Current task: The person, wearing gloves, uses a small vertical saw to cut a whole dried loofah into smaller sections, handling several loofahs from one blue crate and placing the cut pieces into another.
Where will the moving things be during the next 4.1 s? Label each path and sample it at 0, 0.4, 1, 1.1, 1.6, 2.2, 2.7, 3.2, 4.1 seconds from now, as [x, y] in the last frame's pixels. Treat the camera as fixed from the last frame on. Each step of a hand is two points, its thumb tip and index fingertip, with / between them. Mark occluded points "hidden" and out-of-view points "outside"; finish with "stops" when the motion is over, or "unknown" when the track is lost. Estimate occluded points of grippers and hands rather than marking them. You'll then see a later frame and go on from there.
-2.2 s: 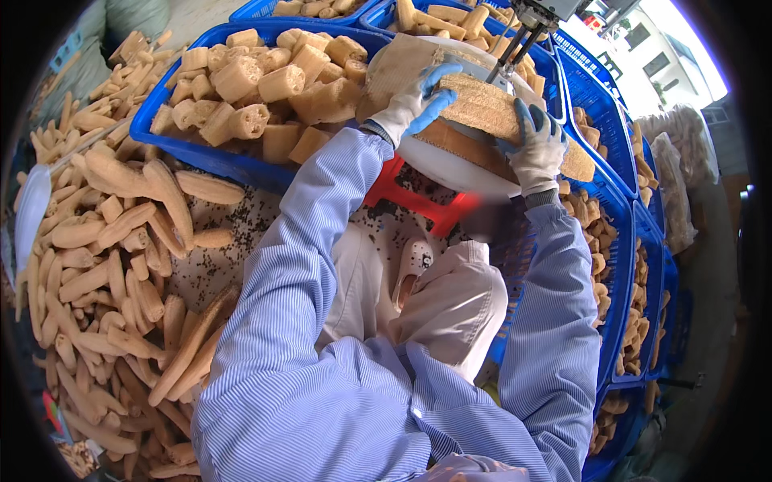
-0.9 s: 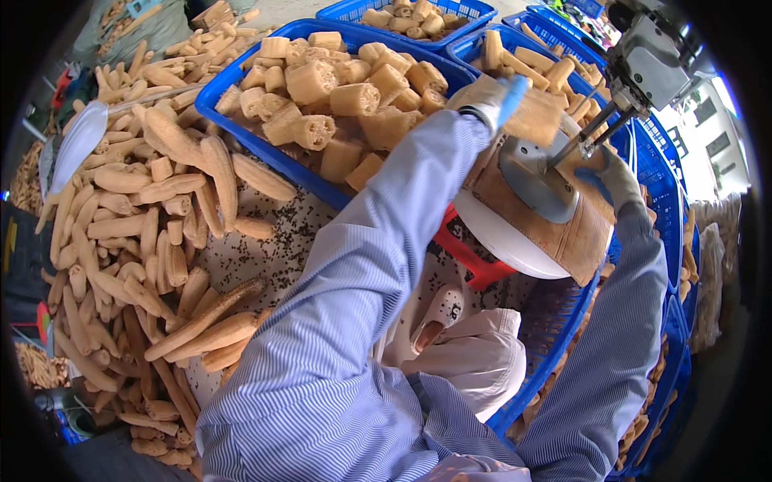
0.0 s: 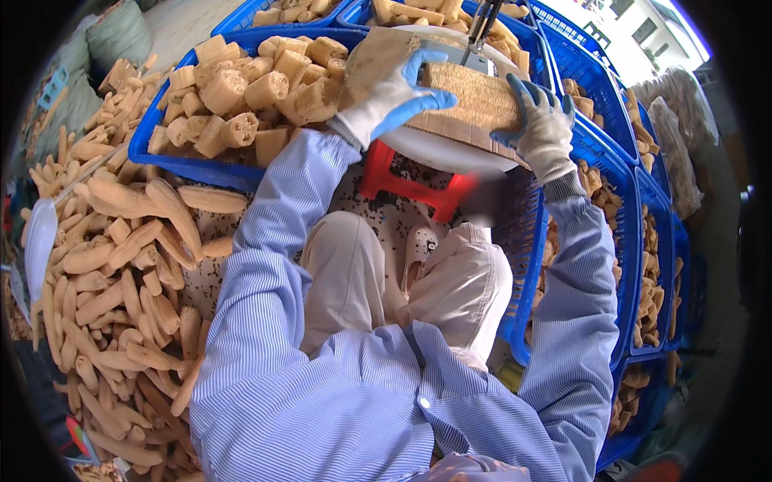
long pale dried loofah: [485, 100] [473, 93] [473, 81] [472, 79] [480, 72] [505, 102] [459, 124] [444, 99] [411, 80]
left hand: [457, 102]/[448, 62] [441, 92]/[436, 59] [439, 76]/[432, 46] [442, 68]/[432, 43] [440, 33]/[420, 29] [252, 13]/[252, 24] [444, 115]/[439, 88] [384, 56]/[395, 49] [369, 84]/[373, 40]
right hand: [500, 133]/[509, 74] [483, 120]/[490, 73] [482, 107]/[488, 62] [482, 103]/[490, 60] [486, 81]/[494, 61] [506, 113]/[517, 80] [457, 157]/[481, 82] [481, 113]/[487, 92] [456, 102]/[463, 94]

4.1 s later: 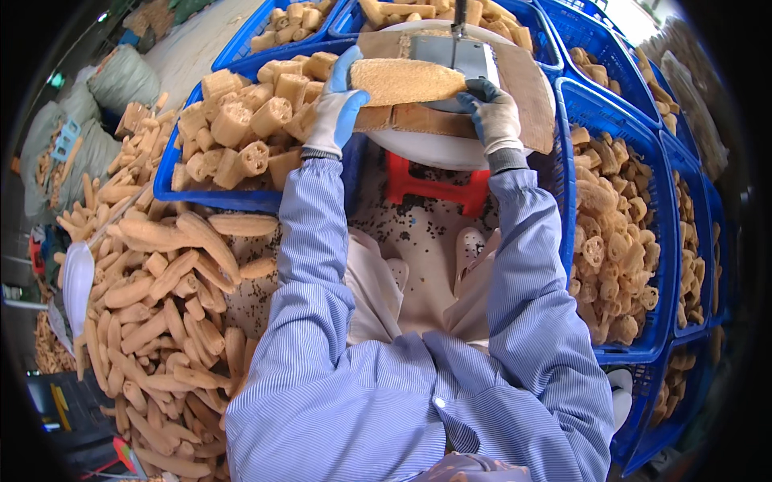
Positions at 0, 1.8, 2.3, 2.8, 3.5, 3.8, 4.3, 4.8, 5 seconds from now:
long pale dried loofah: [407, 82] [405, 98] [403, 84] [403, 74] [401, 66] [403, 65] [405, 61] [400, 93] [405, 114]
left hand: [364, 95]/[357, 50] [348, 79]/[340, 66] [369, 64]/[362, 64] [369, 50]/[361, 56] [368, 43]/[364, 49] [370, 40]/[364, 46] [368, 42]/[363, 47] [357, 80]/[348, 69] [347, 109]/[346, 92]
right hand: [458, 96]/[465, 86] [458, 112]/[463, 96] [453, 94]/[459, 89] [455, 82]/[459, 79] [454, 78]/[459, 71] [460, 75]/[460, 67] [459, 74]/[459, 67] [456, 95]/[458, 94] [469, 103]/[470, 108]

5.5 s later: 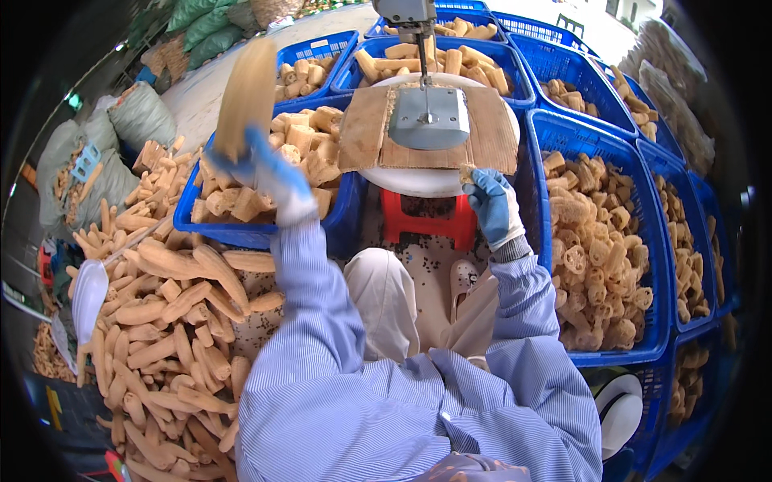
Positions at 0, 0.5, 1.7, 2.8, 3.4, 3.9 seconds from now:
long tapered tan loofah: hidden [326, 357] [323, 333] [505, 174] [489, 127] [490, 117]
left hand: [262, 116]/[223, 132] [307, 243]/[279, 226] [323, 355]/[321, 346] [411, 191]/[400, 163] [420, 136]/[420, 134] [418, 125]/[418, 124]
right hand: [477, 172]/[475, 174] [542, 162]/[537, 157] [595, 224]/[591, 209] [466, 191]/[451, 130] [450, 149]/[445, 104] [450, 135]/[445, 95]

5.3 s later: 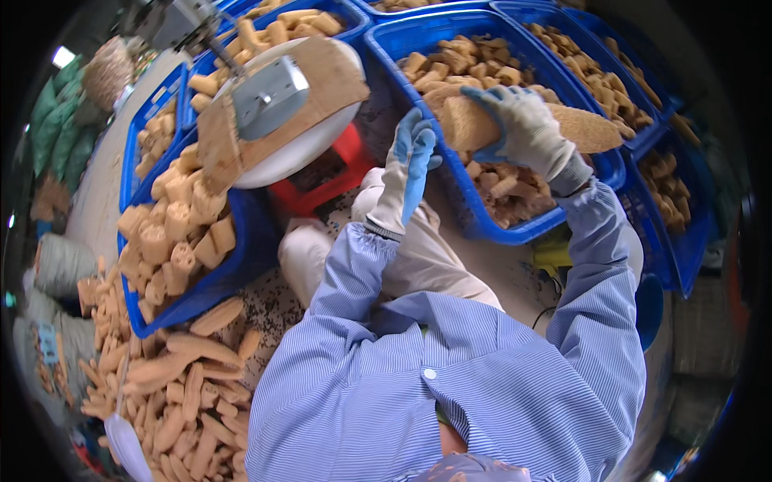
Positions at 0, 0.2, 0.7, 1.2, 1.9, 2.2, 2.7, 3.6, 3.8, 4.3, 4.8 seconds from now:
long tapered tan loofah: [531, 125] [442, 114] [301, 93] [293, 88] [290, 78] [291, 70] [328, 64] [281, 101] [277, 101] [279, 92] [282, 75]
left hand: [429, 131]/[418, 113] [377, 134]/[355, 109] [251, 126]/[238, 113] [246, 121]/[221, 112] [238, 103]/[235, 99] [231, 89]/[234, 96] [181, 145]/[153, 164] [247, 126]/[237, 113] [246, 124]/[233, 110] [242, 116]/[232, 100] [234, 89]/[237, 95]
right hand: [481, 152]/[462, 84] [407, 156]/[371, 98] [317, 106]/[285, 74] [307, 104]/[275, 76] [290, 95]/[278, 62] [284, 79]/[283, 57] [314, 97]/[290, 56] [304, 107]/[278, 77] [303, 106]/[277, 78] [300, 98]/[279, 69] [290, 74]/[290, 50]

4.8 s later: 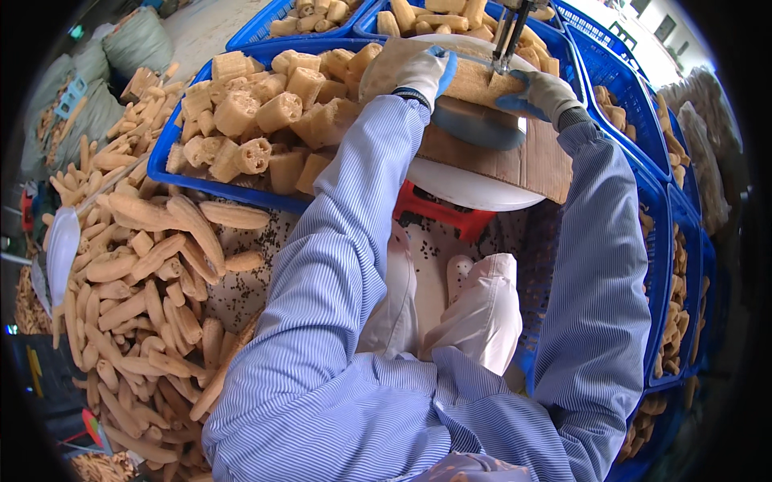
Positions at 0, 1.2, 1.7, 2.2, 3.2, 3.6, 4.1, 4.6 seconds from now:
long tapered tan loofah: [501, 88] [485, 140] [468, 112] [469, 101] [468, 84] [398, 68] [252, 78] hidden
short cut loofah section: [468, 80] [296, 135] [296, 135] [296, 135] [296, 135] hidden hidden hidden
tapered loofah end piece: hidden hidden hidden hidden [496, 86] [527, 111] hidden hidden
left hand: [449, 52]/[442, 58] [455, 137]/[453, 102] [444, 107]/[441, 81] [447, 95]/[447, 72] [448, 66]/[440, 56] [364, 62]/[381, 59] [210, 109]/[234, 99] [281, 329]/[284, 325]
right hand: [510, 97]/[526, 75] [505, 168]/[514, 116] [489, 132]/[499, 101] [490, 121]/[501, 97] [491, 93]/[498, 88] [526, 126]/[532, 111] [613, 252]/[624, 235] [560, 286]/[558, 281]

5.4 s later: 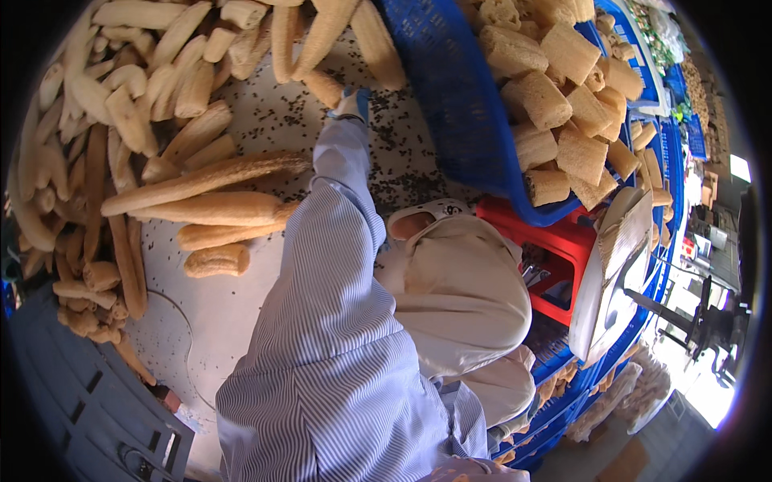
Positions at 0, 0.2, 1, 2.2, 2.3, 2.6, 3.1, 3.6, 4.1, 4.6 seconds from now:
small whole dried loofah: [322, 87] [324, 91] [567, 403] [618, 327] [618, 323] [631, 302] [632, 301] [619, 376] [621, 454] hidden
left hand: [363, 85]/[355, 83] [360, 98]/[350, 95] [498, 353]/[534, 336] [608, 259]/[612, 250] [609, 256]/[612, 247] [608, 223]/[629, 218] [622, 248]/[634, 219] [606, 293]/[634, 279] [540, 313]/[568, 287] [404, 237]/[402, 208]
right hand: [539, 383]/[542, 380] [533, 386]/[538, 384] [528, 361]/[578, 358] [600, 330]/[614, 327] [599, 324]/[613, 320] [609, 303]/[621, 304] [604, 301]/[625, 299] [591, 371]/[607, 360] [606, 444]/[604, 442] [570, 341]/[587, 333]

